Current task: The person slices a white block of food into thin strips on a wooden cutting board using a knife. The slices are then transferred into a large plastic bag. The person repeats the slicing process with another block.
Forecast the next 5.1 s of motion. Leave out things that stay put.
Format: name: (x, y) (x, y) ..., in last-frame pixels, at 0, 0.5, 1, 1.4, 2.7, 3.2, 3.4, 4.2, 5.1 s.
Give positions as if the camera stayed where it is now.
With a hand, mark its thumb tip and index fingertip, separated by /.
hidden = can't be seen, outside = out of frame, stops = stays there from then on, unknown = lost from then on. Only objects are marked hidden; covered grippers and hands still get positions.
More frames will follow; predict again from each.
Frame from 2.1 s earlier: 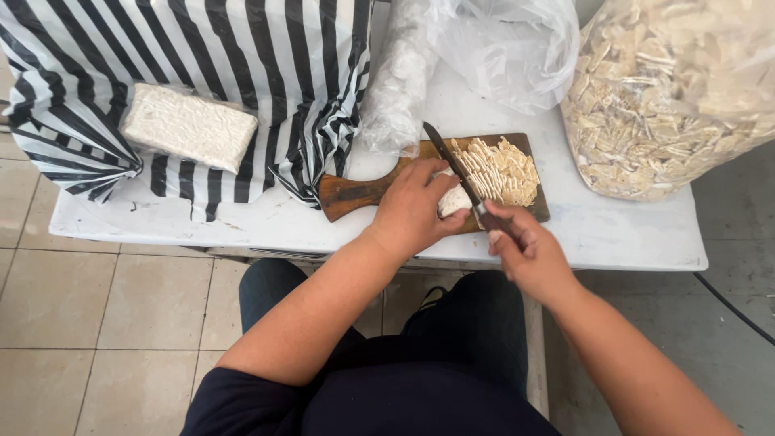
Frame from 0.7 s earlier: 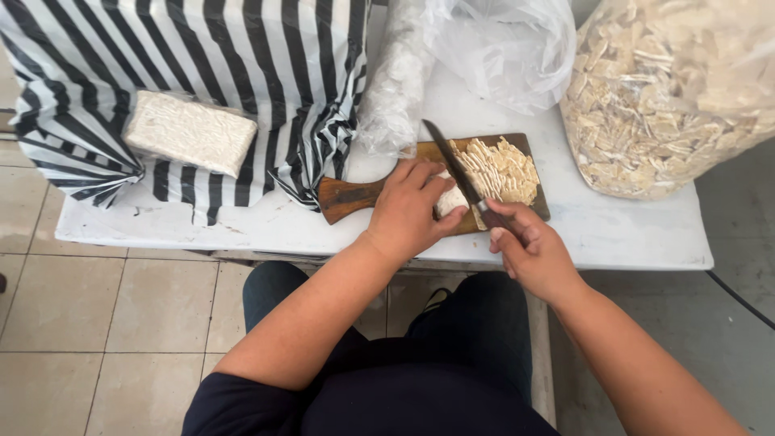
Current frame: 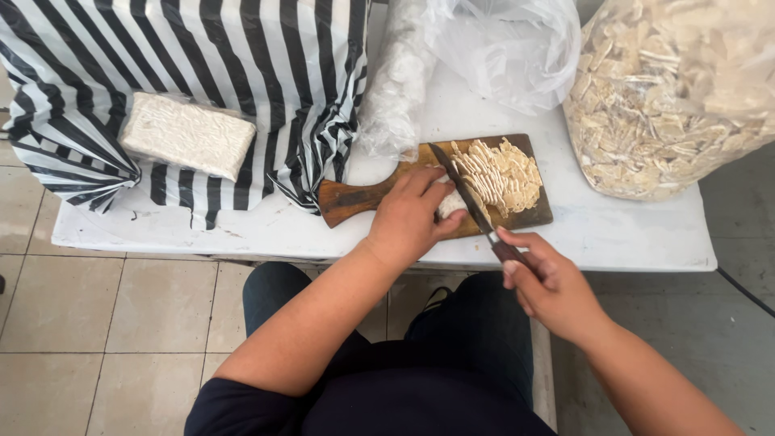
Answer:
knife with brown handle: (481, 218) (474, 196) (471, 214) (473, 194) (480, 216) (483, 222) (476, 218) (478, 214) (472, 194)
right hand: (509, 270)/(497, 234) (504, 244)/(494, 212) (497, 262)/(486, 229) (499, 240)/(493, 207) (511, 263)/(503, 229) (515, 272)/(504, 236) (503, 264)/(492, 230) (505, 261)/(496, 226) (497, 237)/(489, 205)

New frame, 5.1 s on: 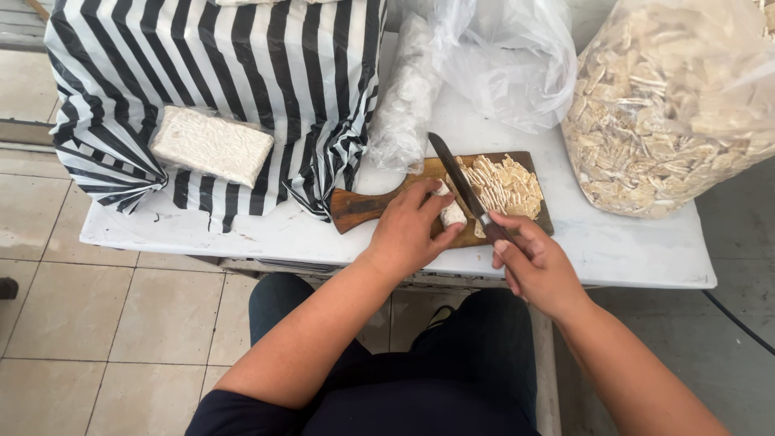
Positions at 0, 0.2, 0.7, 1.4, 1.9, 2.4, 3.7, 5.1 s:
knife with brown handle: (476, 206) (479, 222) (472, 229) (480, 226) (469, 230) (478, 228) (479, 235) (479, 236)
right hand: (500, 247)/(492, 216) (507, 265)/(496, 232) (495, 273)/(485, 241) (506, 271)/(496, 237) (488, 271)/(479, 237) (505, 273)/(494, 240) (506, 281)/(496, 246) (505, 281)/(494, 247)

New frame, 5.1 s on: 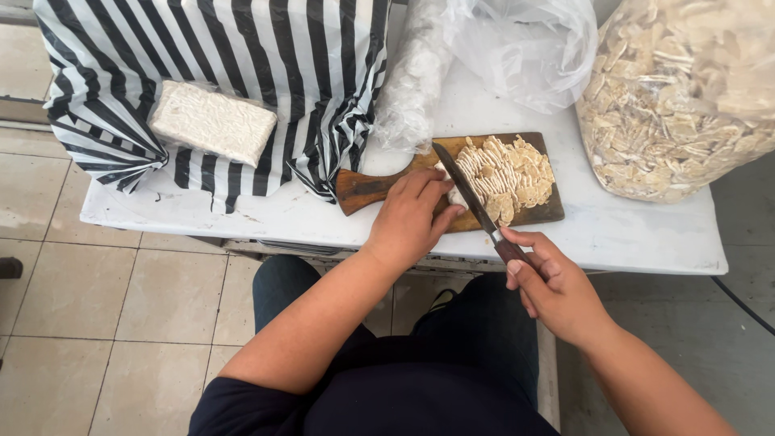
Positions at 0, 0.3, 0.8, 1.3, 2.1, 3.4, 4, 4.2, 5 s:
knife with brown handle: (486, 220) (469, 208) (475, 210) (484, 224) (473, 212) (496, 244) (498, 242) (496, 232) (492, 237)
right hand: (512, 267)/(500, 232) (486, 246)/(478, 213) (498, 250)/(489, 217) (511, 271)/(500, 235) (494, 254)/(486, 220) (528, 291)/(512, 257) (530, 288)/(517, 255) (526, 277)/(513, 242) (524, 283)/(510, 249)

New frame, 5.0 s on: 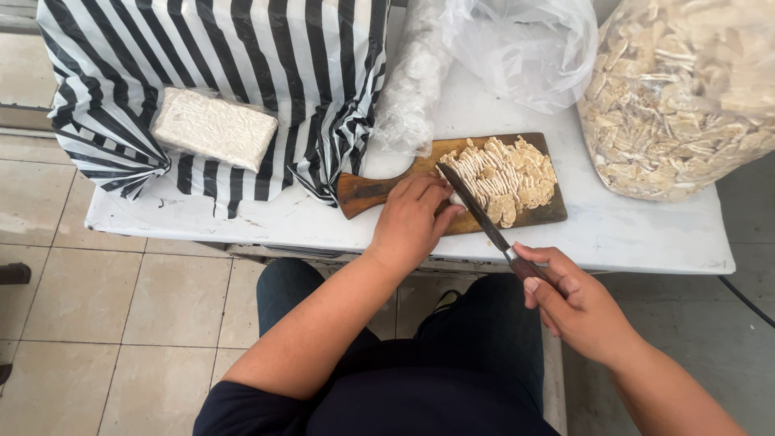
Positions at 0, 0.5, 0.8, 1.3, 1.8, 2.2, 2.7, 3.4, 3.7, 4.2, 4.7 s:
knife with brown handle: (496, 239) (480, 219) (512, 258) (518, 253) (507, 249) (488, 230) (533, 275) (510, 252) (490, 232) (510, 255) (484, 228)
right hand: (529, 285)/(514, 251) (506, 261)/(493, 228) (548, 305)/(530, 273) (557, 302)/(538, 267) (541, 295)/(524, 260) (519, 271)/(504, 238) (578, 320)/(555, 284) (546, 298)/(528, 263) (519, 272)/(504, 240) (547, 302)/(530, 267) (514, 267)/(498, 236)

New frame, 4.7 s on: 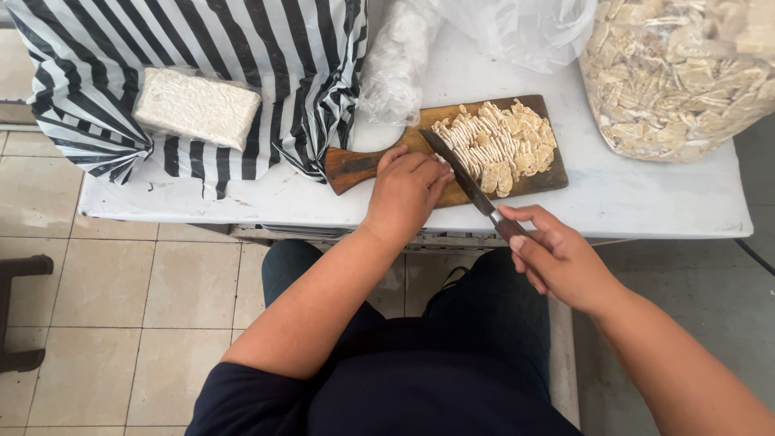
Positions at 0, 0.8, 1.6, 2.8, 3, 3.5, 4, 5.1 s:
knife with brown handle: (483, 203) (515, 227) (540, 234) (599, 197) (628, 202) outside outside outside
wooden cutting board: (460, 153) (460, 153) (460, 153) (475, 170) (478, 178) outside outside outside
pile of thin tempeh slices: (499, 144) (499, 144) (499, 144) (511, 155) (521, 164) outside outside outside
left hand: (448, 176)/(443, 174) (449, 175)/(444, 173) (447, 172)/(446, 168) (412, 202)/(391, 172) (418, 213)/(396, 177) (489, 10)/outside outside outside
right hand: (514, 242)/(498, 210) (553, 268)/(531, 234) (584, 279)/(564, 241) (614, 251)/(610, 222) (639, 259)/(636, 227) (774, 295)/outside outside outside

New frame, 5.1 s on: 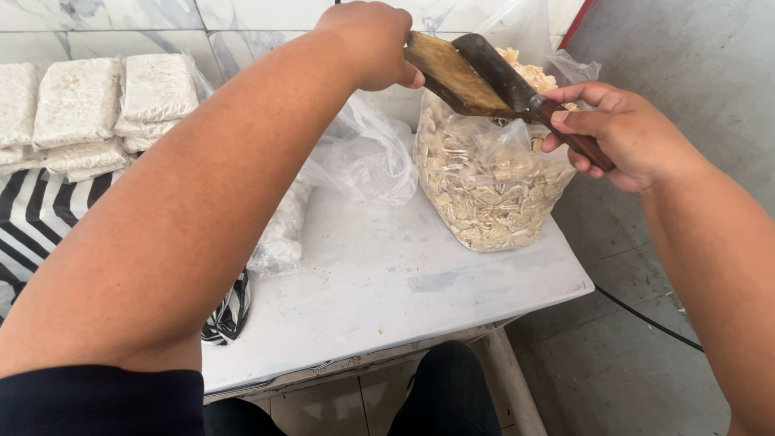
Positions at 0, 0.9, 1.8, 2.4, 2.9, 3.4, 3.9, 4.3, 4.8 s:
knife with brown handle: (528, 101) (535, 112) (476, 217) (361, 248) (367, 257) stops
wooden cutting board: (458, 78) (403, 75) (369, 278) stops
pile of thin tempeh slices: (523, 73) (532, 85) (532, 85) (532, 85) (532, 85) (551, 92) (552, 97) (546, 96) (555, 98)
left hand: (419, 84)/(395, 44) (340, 88)/(313, 52) (306, 326)/(287, 301) (318, 291)/(314, 265) (525, 56)/(522, 49) (520, 129)/(532, 73) (522, 112)/(542, 83) (523, 86)/(527, 67) (538, 99)/(548, 79)
right hand: (559, 116)/(546, 102) (560, 126)/(551, 117) (483, 237)/(478, 208) (406, 264)/(390, 244) (410, 272)/(392, 252) stops

